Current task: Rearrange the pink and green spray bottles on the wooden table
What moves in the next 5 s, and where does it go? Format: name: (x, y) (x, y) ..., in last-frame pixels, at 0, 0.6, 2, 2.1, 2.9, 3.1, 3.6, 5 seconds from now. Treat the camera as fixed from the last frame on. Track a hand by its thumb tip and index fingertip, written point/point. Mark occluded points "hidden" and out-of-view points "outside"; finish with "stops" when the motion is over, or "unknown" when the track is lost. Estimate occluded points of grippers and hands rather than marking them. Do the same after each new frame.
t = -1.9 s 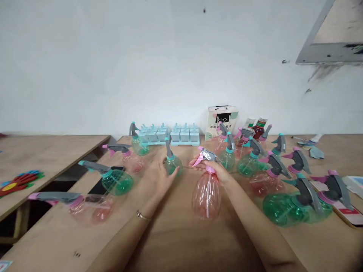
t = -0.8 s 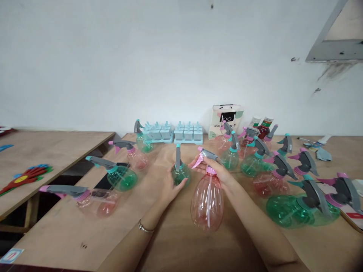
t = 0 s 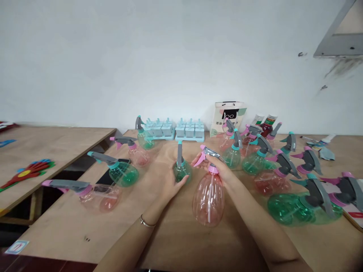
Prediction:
pink spray bottle: (208, 194) (222, 175) (242, 175) stops
green spray bottle: (181, 168) (181, 169) (183, 169) (187, 172) (198, 187) (203, 186) (208, 184) (206, 192)
pink spray bottle: (99, 197) (99, 197) (99, 197) (99, 197) (99, 197) (99, 197) (178, 171) (181, 166)
left hand: (186, 175)/(177, 161) (186, 176)/(177, 161) (189, 177)/(178, 161) (193, 181)/(182, 162) unknown
right hand: (206, 153)/(200, 158) (218, 155)/(221, 160) (210, 189)/(215, 176) (197, 176)/(204, 158) (200, 154)/(194, 150) (203, 153)/(195, 148) (210, 147)/(200, 146) (203, 152)/(195, 155)

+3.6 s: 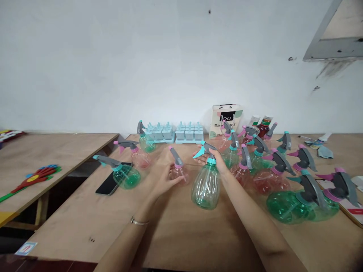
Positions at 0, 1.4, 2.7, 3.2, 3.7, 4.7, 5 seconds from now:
green spray bottle: (206, 182) (204, 189) (254, 200) stops
pink spray bottle: (178, 172) (181, 167) (181, 167) (182, 166) (185, 168) (196, 177) (196, 182)
green spray bottle: (126, 175) (126, 175) (126, 175) (126, 175) (126, 175) (175, 172) (175, 172)
left hand: (184, 176)/(179, 165) (184, 170)/(179, 160) (184, 171)/(179, 160) (185, 172)/(181, 159) (120, 169)/(85, 175) (179, 167)/(168, 153) (178, 168)/(168, 154)
right hand: (208, 147)/(199, 147) (201, 152)/(194, 156) (258, 181)/(265, 176) (197, 197)/(203, 180) (174, 161)/(183, 140) (198, 153)/(198, 155) (193, 157)/(192, 161)

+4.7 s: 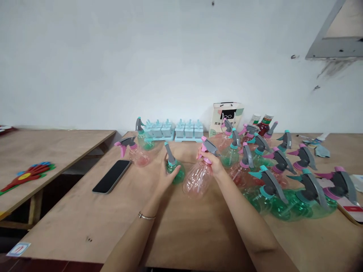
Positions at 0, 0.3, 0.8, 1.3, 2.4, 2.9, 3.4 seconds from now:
pink spray bottle: (198, 176) (198, 181) (193, 181) (196, 181) (204, 152) (206, 139) (204, 138)
left hand: (179, 165)/(168, 151) (179, 166)/(168, 152) (178, 167)/(167, 153) (177, 168)/(167, 154) (178, 168)/(168, 155) (178, 169)/(168, 156) (184, 172)/(174, 159)
right hand: (200, 152)/(199, 153) (195, 155)/(194, 159) (195, 146)/(195, 157) (197, 146)/(196, 154) (199, 153)/(207, 144) (203, 148)/(212, 143) (181, 159)/(185, 146)

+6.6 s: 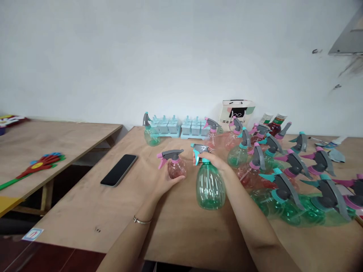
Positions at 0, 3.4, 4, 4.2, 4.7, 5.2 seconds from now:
pink spray bottle: (176, 167) (208, 184) (211, 189) (212, 190) (207, 192) (213, 174)
green spray bottle: (151, 134) (174, 168) stops
left hand: (184, 175)/(179, 163) (180, 174)/(170, 165) stops

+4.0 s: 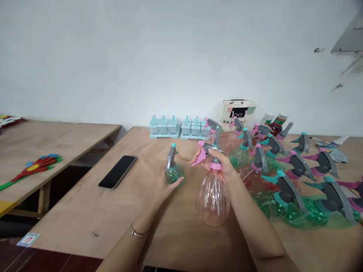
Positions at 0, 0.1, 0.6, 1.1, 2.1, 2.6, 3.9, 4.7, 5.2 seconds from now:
pink spray bottle: (213, 193) (214, 195) (209, 196) (215, 176) (222, 175) stops
green spray bottle: (174, 171) (174, 171) (174, 171) (175, 171) (176, 175) (188, 183) (213, 218) (212, 208) (213, 210)
left hand: (181, 176)/(171, 167) (181, 176)/(170, 166) (181, 176)/(171, 166) (181, 176)/(171, 165) (182, 170)/(177, 152) unknown
right hand: (208, 149)/(203, 156) (206, 151)/(202, 156) (200, 154)/(198, 163) (211, 155)/(210, 153) (231, 164)/(242, 150) (179, 184)/(192, 153) (208, 164)/(201, 170) (209, 157)/(203, 160) (208, 161)/(203, 164)

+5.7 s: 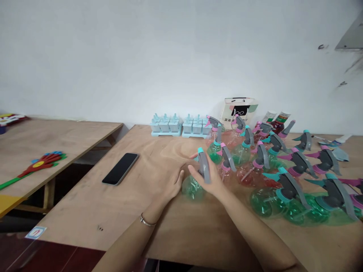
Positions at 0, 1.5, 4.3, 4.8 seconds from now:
green spray bottle: (214, 150) (214, 150) (218, 152) (212, 164)
pink spray bottle: (225, 168) (225, 168) hidden (148, 151)
green spray bottle: (195, 184) hidden (143, 133) (143, 133)
right hand: (189, 166)/(192, 160) (195, 210)/(191, 192) (208, 156)/(224, 149) (204, 172)/(218, 160)

